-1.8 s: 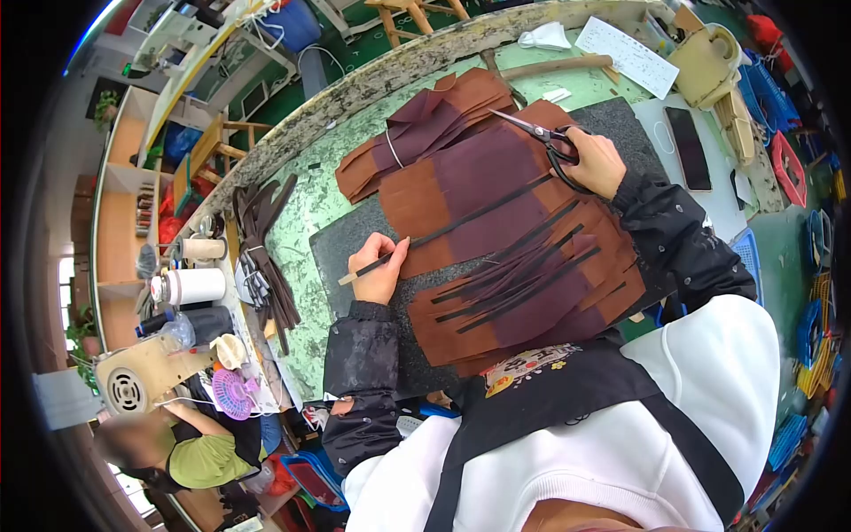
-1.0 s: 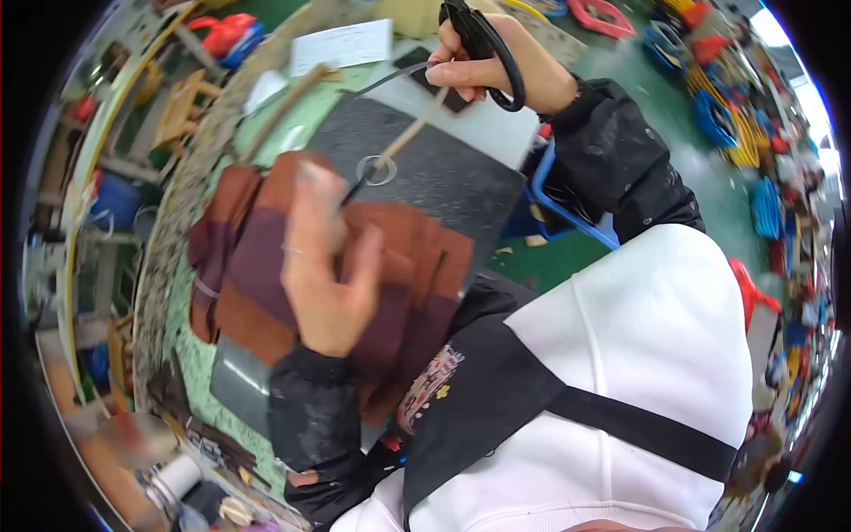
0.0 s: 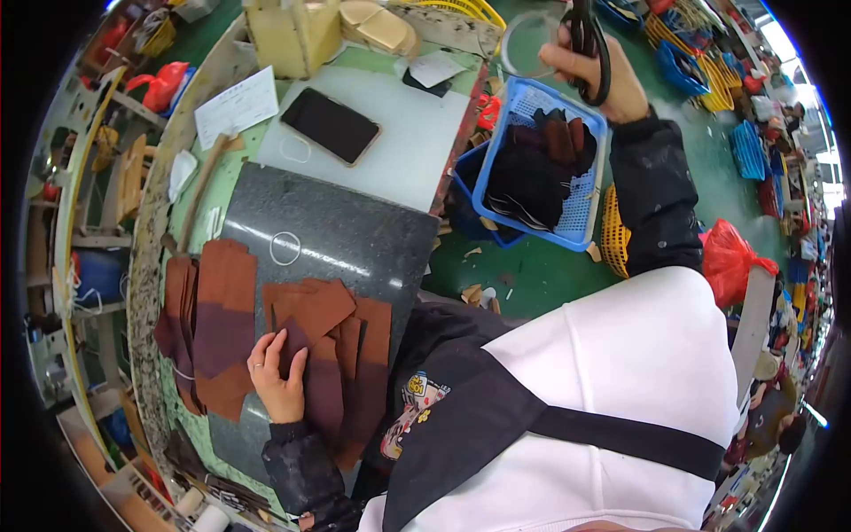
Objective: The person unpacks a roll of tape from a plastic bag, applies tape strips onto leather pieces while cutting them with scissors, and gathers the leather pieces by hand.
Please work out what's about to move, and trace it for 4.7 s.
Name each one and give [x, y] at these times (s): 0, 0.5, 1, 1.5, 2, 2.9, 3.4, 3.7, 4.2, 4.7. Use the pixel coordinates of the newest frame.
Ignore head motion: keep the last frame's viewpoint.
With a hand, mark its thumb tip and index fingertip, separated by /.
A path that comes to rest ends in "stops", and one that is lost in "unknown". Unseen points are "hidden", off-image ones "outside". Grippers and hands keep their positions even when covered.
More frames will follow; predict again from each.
black-handled scissors: [582, 27] [495, 130] [514, 130] [374, 190] [304, 314] [297, 228] [335, 196] [331, 191] [315, 200] [306, 213]
brown and purple leather piece: [300, 343] [301, 340] [301, 334] [294, 343] [274, 386] [315, 369] stops
left hand: [301, 355]/[284, 335] [303, 355]/[284, 335] [302, 356]/[284, 336] [274, 414]/[256, 392] [252, 439]/[246, 437] [191, 526]/[191, 526] [180, 529]/outside outside [212, 495]/[222, 511] outside
right hand: [547, 57]/[555, 48] [480, 153]/[485, 152] [503, 144]/[505, 149] [371, 238]/[367, 208] [331, 308]/[308, 300] [318, 253]/[311, 234] [357, 217]/[341, 192] [356, 206]/[335, 184] [327, 222]/[322, 194] [317, 236]/[311, 205]

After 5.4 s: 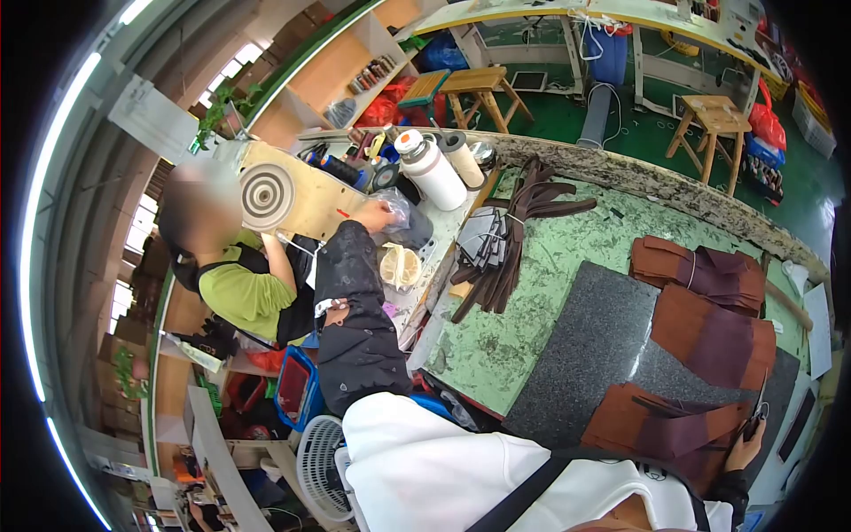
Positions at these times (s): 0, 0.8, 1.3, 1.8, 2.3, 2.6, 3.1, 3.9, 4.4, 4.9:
black-handled scissors: [758, 412] [638, 339] [618, 336] [608, 342] [609, 354] [600, 335] [574, 346] [579, 354] [586, 345] [664, 287]
plastic bag of black tape rolls: [402, 219] [587, 327] [586, 338] [575, 339] [570, 334] [547, 331] [511, 339] [493, 350] [474, 326] [555, 239]
black tape roll: hidden hidden hidden hidden hidden hidden hidden hidden [467, 356] [551, 376]
black tape roll: hidden hidden hidden hidden hidden hidden hidden hidden [488, 366] [553, 382]
left hand: [392, 214]/[393, 215] [579, 365]/[579, 354] [597, 385]/[588, 376] [576, 383]/[574, 376] [578, 383]/[573, 378] [569, 388]/[574, 380] [552, 393]/[575, 385] [569, 398]/[576, 388] [513, 453]/[518, 433] [604, 378]/[580, 321]
right hand: [745, 426]/[759, 416] [607, 391]/[629, 321] [594, 385]/[609, 319] [587, 384]/[603, 321] [583, 387]/[604, 324] [580, 382]/[604, 325] [570, 383]/[594, 331] [582, 375]/[602, 343] [575, 375]/[605, 336] [613, 335]/[656, 281]

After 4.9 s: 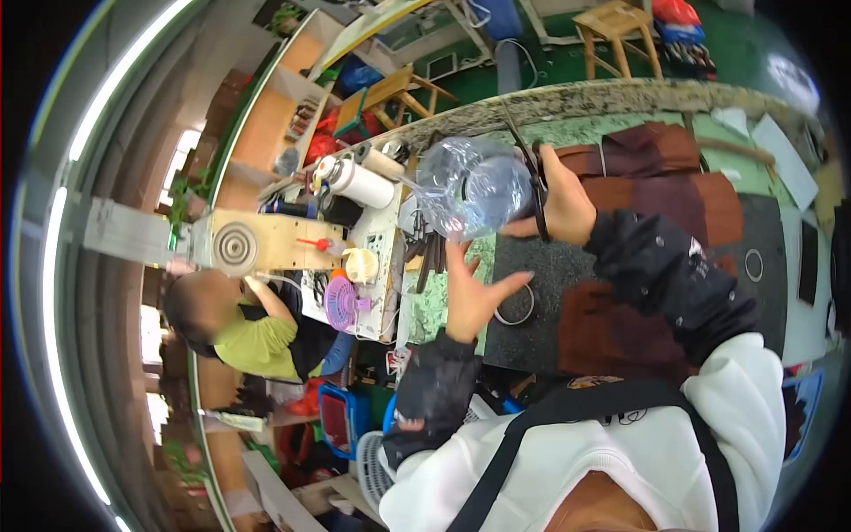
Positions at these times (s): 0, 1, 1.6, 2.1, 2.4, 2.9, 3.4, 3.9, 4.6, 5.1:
black-handled scissors: [533, 170] [734, 255] [707, 307] [729, 306] [724, 293] [707, 270] [689, 261] [686, 267] [707, 278] [726, 279]
plastic bag of black tape rolls: [473, 186] [343, 215] stops
black tape roll: [513, 302] [513, 302] [540, 266] [633, 302] [639, 296] [626, 281] [624, 296] [625, 303] [637, 263] [637, 261]
left hand: [527, 272]/[484, 233] [415, 253]/[400, 249] [512, 278]/[532, 272] [618, 304]/[634, 297] [625, 296]/[637, 288] [651, 315]/[655, 300] [637, 332]/[644, 324] [638, 332]/[657, 317] [651, 287]/[660, 268] [670, 299]/[674, 276]
right hand: [507, 229]/[523, 169] [710, 268]/[710, 266] [678, 343]/[689, 333] [699, 346]/[706, 333] [698, 334]/[702, 322] [685, 312]/[690, 300] [670, 310]/[679, 304] [662, 319]/[674, 304] [671, 299]/[695, 284] [685, 293]/[704, 283]

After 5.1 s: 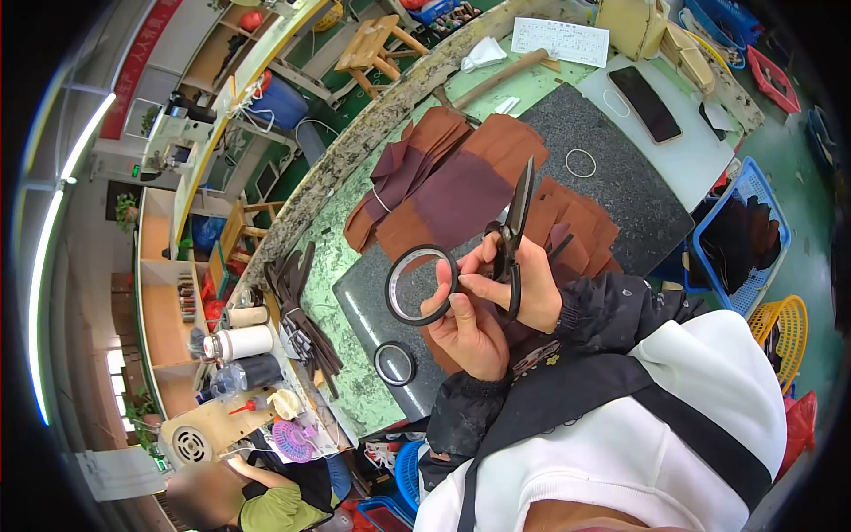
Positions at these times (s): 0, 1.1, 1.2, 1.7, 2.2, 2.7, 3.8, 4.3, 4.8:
black-handled scissors: [511, 233] [517, 234] [514, 260] [519, 226] [507, 245] [521, 107] [483, 340] [527, 271] [506, 233]
black tape roll: [423, 285] [424, 289] [421, 289] [427, 286] [430, 287] [292, 368] [413, 383] [426, 391] [460, 380]
left hand: [454, 303]/[442, 284] [460, 309]/[446, 294] [456, 310]/[443, 292] [452, 306]/[442, 289] [463, 305]/[446, 288] [246, 377]/[229, 347] [428, 350]/[431, 364] [440, 357]/[434, 363] [480, 347]/[477, 345]
right hand: [470, 285]/[486, 259] [470, 287]/[487, 264] [470, 290]/[487, 267] [476, 284]/[493, 258] [476, 291]/[492, 265] [513, 192]/[526, 159] [482, 322]/[524, 361] [545, 309]/[551, 280] [545, 249]/[540, 227]

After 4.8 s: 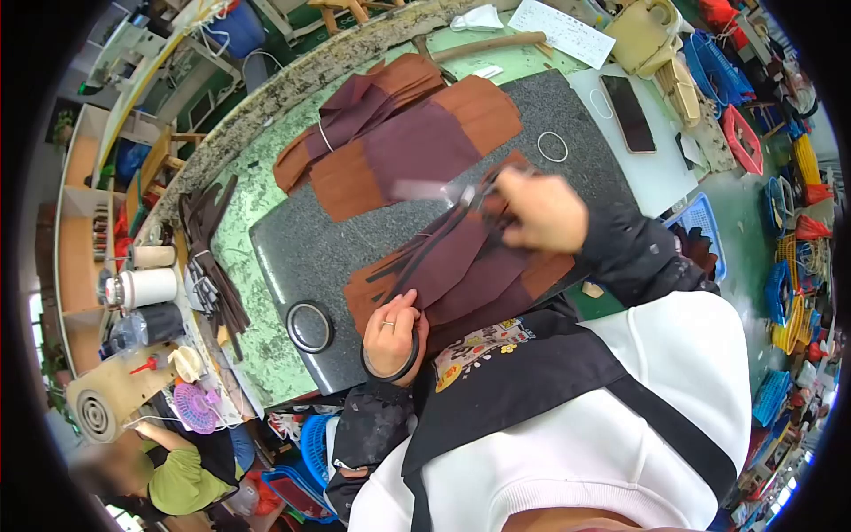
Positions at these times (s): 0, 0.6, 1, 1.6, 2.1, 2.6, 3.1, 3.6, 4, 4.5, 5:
black-handled scissors: [468, 196] [500, 121] [503, 156] [531, 163] [549, 125] [532, 158] [476, 139] [490, 77] [452, 97] [403, 184] [502, 58]
black tape roll: [391, 356] [339, 267] [409, 300] [412, 312] [394, 332] [414, 322] [420, 261] [284, 217] [295, 215] [286, 224] [284, 209]
brown and purple leather piece: [449, 253] [442, 241] [455, 235] [466, 228] [449, 241] [450, 240] [445, 251] [441, 261] stops
left hand: [415, 320]/[414, 318] [379, 242]/[371, 232] [449, 272]/[444, 264] [447, 277]/[449, 274] [422, 291]/[428, 285] [456, 297]/[450, 285] [483, 245]/[464, 223] [328, 192]/[321, 201] [328, 190]/[325, 202] [316, 191]/[320, 194] [327, 172]/[324, 188]
right hand: [507, 222]/[509, 197] [525, 182]/[529, 145] [530, 204]/[531, 168] [560, 184]/[556, 161] [571, 162]/[577, 134] [557, 196]/[569, 165] [472, 222]/[476, 175] [484, 109]/[499, 90] [451, 118]/[478, 149] [402, 196]/[435, 220] [486, 105]/[499, 84]

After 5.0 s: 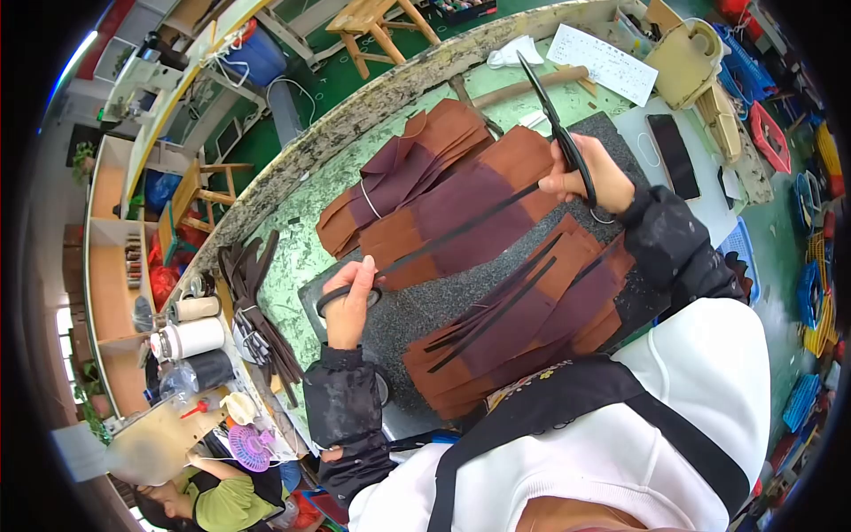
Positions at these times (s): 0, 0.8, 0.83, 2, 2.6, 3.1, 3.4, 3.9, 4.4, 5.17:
black-handled scissors: [558, 133] [418, 265] [419, 268] [504, 216] [514, 208] [510, 214] [536, 256] [495, 291] [516, 285] [517, 305]
black tape roll: [344, 301] [344, 274] [343, 275] [357, 356] [372, 374] [386, 350] [405, 394] [448, 379] [449, 376] [450, 399]
brown and purple leather piece: [460, 217] [460, 217] [460, 217] [484, 277] [485, 274] [491, 291] [514, 344] [537, 326] stops
brown and purple leather piece: hidden hidden hidden [457, 215] [457, 215] [474, 265] [490, 307] stops
left hand: [385, 263]/[382, 274] [373, 247]/[371, 259] [371, 249]/[369, 260] [395, 323]/[389, 318] [405, 329]/[383, 308] [436, 326]/[419, 313] [452, 381]/[432, 366] [403, 359]/[445, 302] [387, 370]/[429, 314] [465, 379]/[454, 350]
right hand: [542, 189]/[555, 163] [422, 256]/[447, 296] [426, 258]/[452, 297] [548, 242]/[546, 219] [561, 234]/[556, 211] [566, 232]/[559, 204] [593, 289]/[583, 260] [497, 365]/[510, 336] [494, 364]/[509, 332] [482, 377]/[501, 343]

